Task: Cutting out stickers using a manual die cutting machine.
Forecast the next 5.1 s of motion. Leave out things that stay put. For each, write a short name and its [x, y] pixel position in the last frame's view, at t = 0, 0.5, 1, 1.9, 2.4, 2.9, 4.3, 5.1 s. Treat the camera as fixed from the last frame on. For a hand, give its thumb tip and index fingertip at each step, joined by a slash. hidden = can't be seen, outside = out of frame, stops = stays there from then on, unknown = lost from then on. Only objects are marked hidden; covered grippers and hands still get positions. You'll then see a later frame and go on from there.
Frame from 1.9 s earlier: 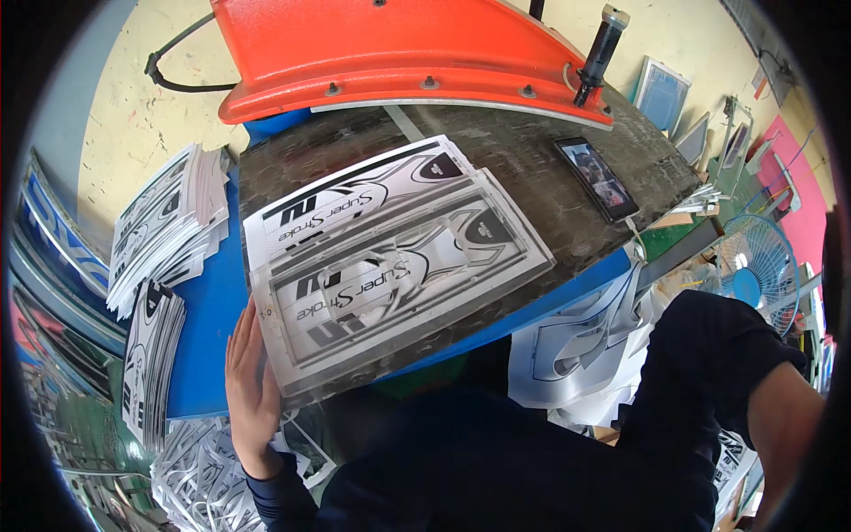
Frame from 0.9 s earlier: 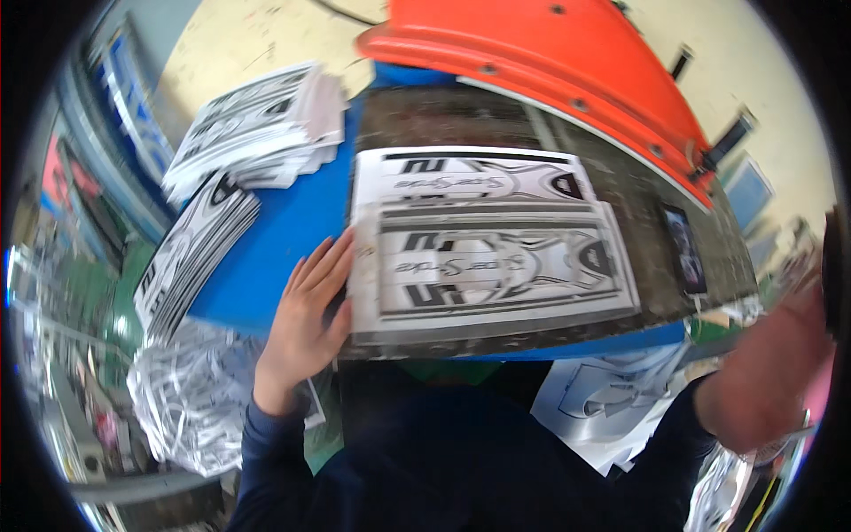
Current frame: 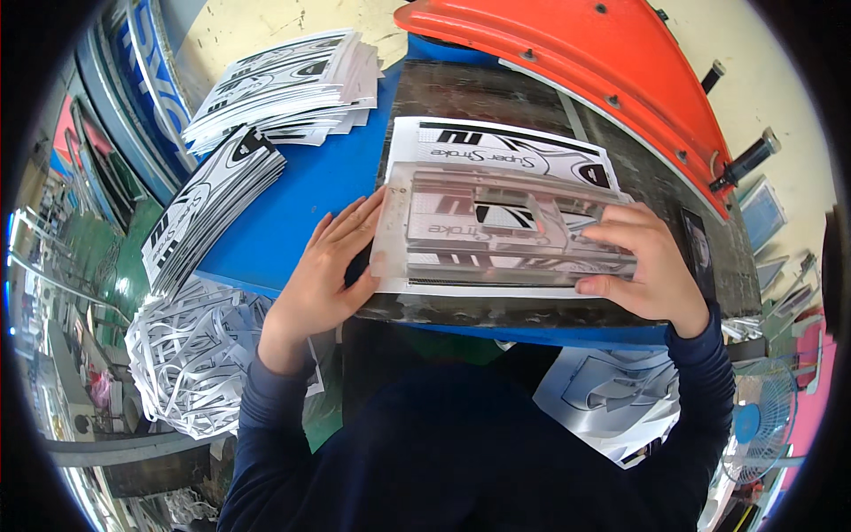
clear acrylic cutting die: [512, 226] [683, 163] [702, 193] [687, 188] [691, 167] [742, 165] [518, 220] [513, 223]
printed sticker sheet (cut down to its border): [505, 199] [505, 199] [505, 199] [505, 199] [505, 199] [508, 260] [506, 283] [506, 283]
SuperStroke sticker: [512, 235] [512, 235] [525, 241] [108, 169] [199, 195] stops
left hand: [372, 269]/[389, 199] [473, 261]/[494, 214] [501, 285]/[522, 238] [116, 196]/[105, 171] [321, 193]/[324, 141] [465, 289]/[494, 230] [391, 293]/[385, 189] [387, 296]/[386, 193]
right hand: [579, 297]/[591, 241] [675, 263]/[660, 220] [698, 282]/[671, 222] [719, 284]/[689, 227] [711, 277]/[687, 230] [706, 296]/[712, 245] [549, 301]/[577, 249] [560, 310]/[585, 233]

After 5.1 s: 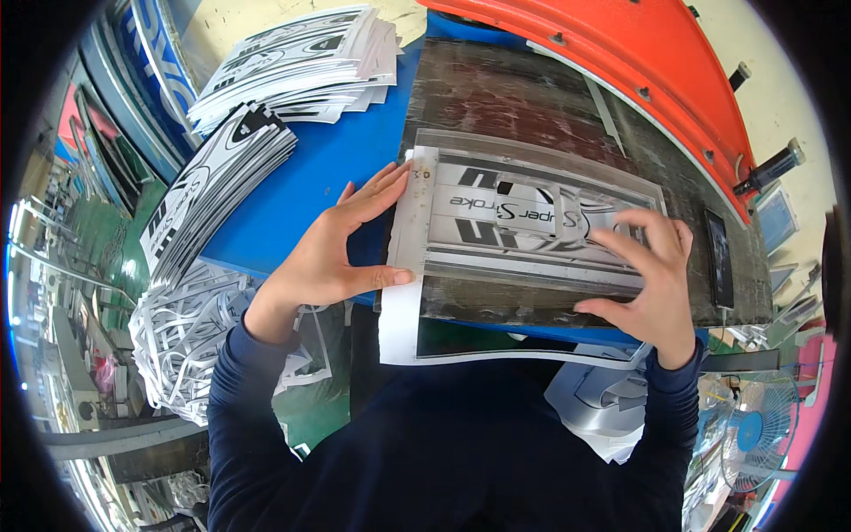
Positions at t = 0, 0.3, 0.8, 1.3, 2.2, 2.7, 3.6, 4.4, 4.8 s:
clear acrylic cutting die: [539, 213] [561, 227] [570, 226] [571, 224] [569, 225] [570, 226] [544, 212] [573, 241] [573, 241]
orange press swing head with handles: [625, 51] [625, 51] [625, 51] [625, 51] [625, 51] [625, 51] [625, 51] [615, 35] [611, 37]
left hand: [406, 287]/[406, 176] [385, 288]/[393, 176] [380, 287]/[380, 176] [380, 288]/[376, 175] [377, 288]/[372, 178] [378, 291]/[373, 177] [389, 295]/[401, 181] [353, 234]/[363, 140] [346, 226]/[356, 134]
right hand: [584, 308]/[615, 230] [620, 306]/[670, 208] [611, 311]/[656, 214] [610, 311]/[656, 214] [610, 312]/[657, 214] [612, 311]/[658, 213] [622, 312]/[661, 217] [779, 118]/[779, 127] [783, 131]/[781, 141]

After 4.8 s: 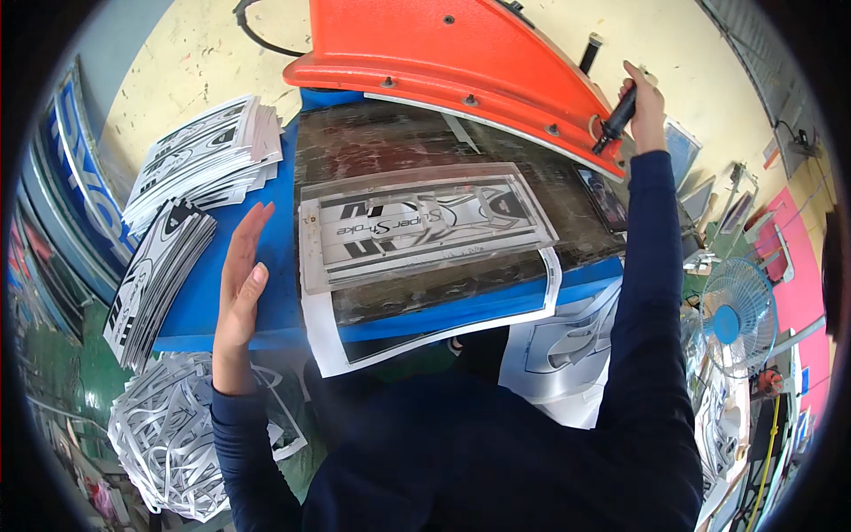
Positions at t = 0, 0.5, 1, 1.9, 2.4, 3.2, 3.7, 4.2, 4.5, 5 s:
clear acrylic cutting die: [425, 223] [425, 223] hidden hidden hidden hidden hidden [377, 213] stops
orange press swing head with handles: [449, 60] [460, 99] [445, 157] [388, 171] [352, 153] [385, 172] [424, 136] [471, 90] [463, 61] [444, 42]
left hand: [264, 269]/[259, 205] [382, 241]/[363, 119] [368, 179]/[247, 40] [157, 189]/[112, 137] [178, 166]/[111, 124] [138, 255]/[122, 174] [259, 277]/[243, 212] [287, 286]/[264, 212] stops
right hand: [624, 63]/[627, 72] [623, 90]/[593, 64] [794, 257]/[742, 93] [602, 80]/[635, 43] [565, 73]/[585, 66] [574, 87]/[611, 66] [619, 75]/[669, 71] [607, 82]/[593, 98] [599, 71]/[609, 73] [599, 67]/[612, 69]

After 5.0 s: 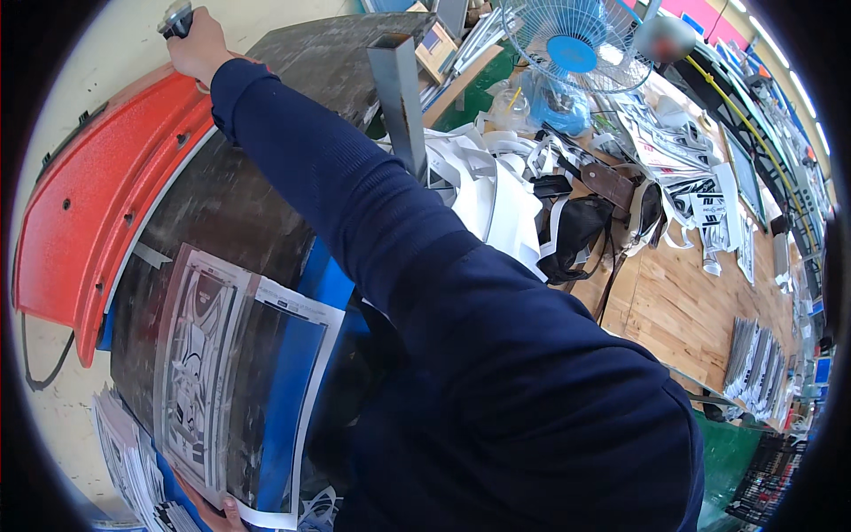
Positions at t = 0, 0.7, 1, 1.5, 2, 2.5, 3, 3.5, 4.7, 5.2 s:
clear acrylic cutting die: [202, 370] [213, 371] [192, 394] [107, 274] [123, 216] [132, 204] [137, 177] [128, 177] [152, 254] [132, 251]
orange press swing head with handles: [93, 206] [105, 223] stops
printed sticker sheet (cut down to its border): [246, 386] [246, 386] [246, 386] [246, 386] [246, 386] [246, 386] [234, 423] [250, 490] [174, 513] [220, 460]
SuperStroke sticker: [199, 370] [199, 370] [199, 370] [199, 370] [208, 369] [180, 347] [168, 414] [139, 449] hidden outside
left hand: [229, 494]/[174, 471] [248, 496]/[187, 465] [268, 487]/[184, 458] [227, 472]/[166, 450] [246, 408]/[191, 369] [181, 395]/[177, 388] [156, 466]/[132, 446] [115, 466]/[107, 464] unknown
right hand: [171, 48]/[189, 26] [251, 407]/[218, 366] [232, 387]/[197, 349] [182, 317]/[173, 270] [176, 258]/[185, 246] [176, 238]/[177, 229] [206, 194]/[194, 196] [194, 201]/[190, 204] [262, 208]/[208, 283] [244, 204]/[203, 287]

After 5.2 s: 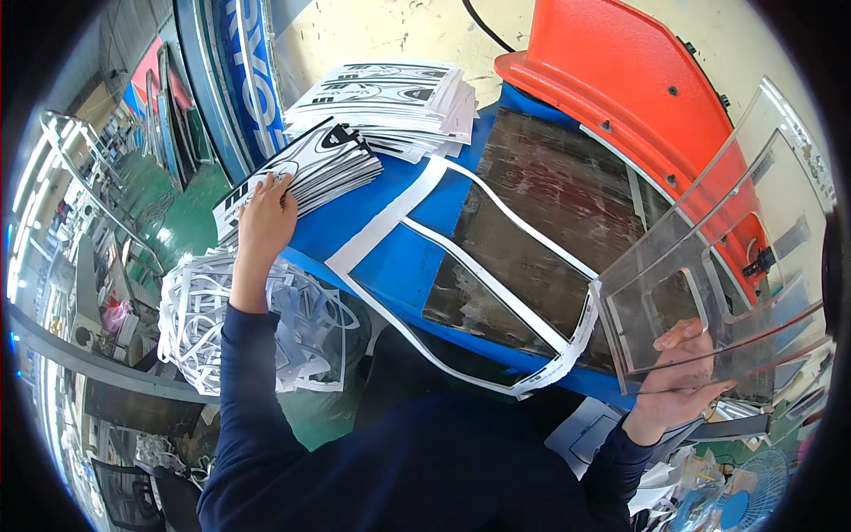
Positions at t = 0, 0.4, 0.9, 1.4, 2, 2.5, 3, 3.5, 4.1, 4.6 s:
clear acrylic cutting die: [711, 259] [716, 252] [739, 298] [738, 279] [747, 277] [744, 269] [776, 279] [632, 227] [574, 271] [574, 280]
printed sticker sheet (cut down to its border): [479, 273] [487, 271] [375, 269] [242, 329] hidden hidden hidden hidden hidden hidden
printed sticker sheet: hidden hidden hidden [353, 101] [385, 85] [473, 53] [576, 255] stops
left hand: [287, 196]/[288, 176] [397, 232]/[404, 195] [235, 240]/[237, 223] [196, 227]/[190, 202] [383, 104]/[377, 99] [428, 73]/[427, 73] [561, 315]/[601, 305] [490, 256]/[512, 209] [461, 314]/[482, 212] [448, 315]/[479, 219]
right hand: [734, 390]/[685, 332] [748, 382]/[711, 315] [779, 360]/[756, 300] [763, 349]/[746, 301] [751, 367]/[730, 314] [741, 370]/[722, 310] [742, 374]/[741, 325] [658, 331]/[690, 294] [597, 352]/[628, 310] [622, 364]/[668, 278]

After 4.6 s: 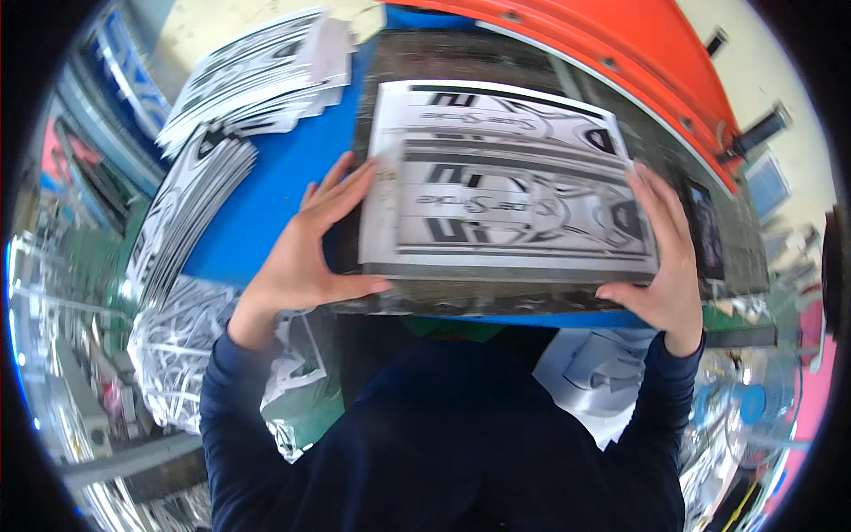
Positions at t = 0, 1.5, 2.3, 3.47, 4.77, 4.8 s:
clear acrylic cutting die: [512, 210] [537, 216] [537, 213] hidden [542, 217] [542, 217]
orange press swing head with handles: [605, 37] [605, 37] [605, 37] [605, 37] [583, 22] [580, 22]
left hand: [376, 290]/[374, 169] [362, 304]/[351, 176] [366, 305]/[354, 178] unknown

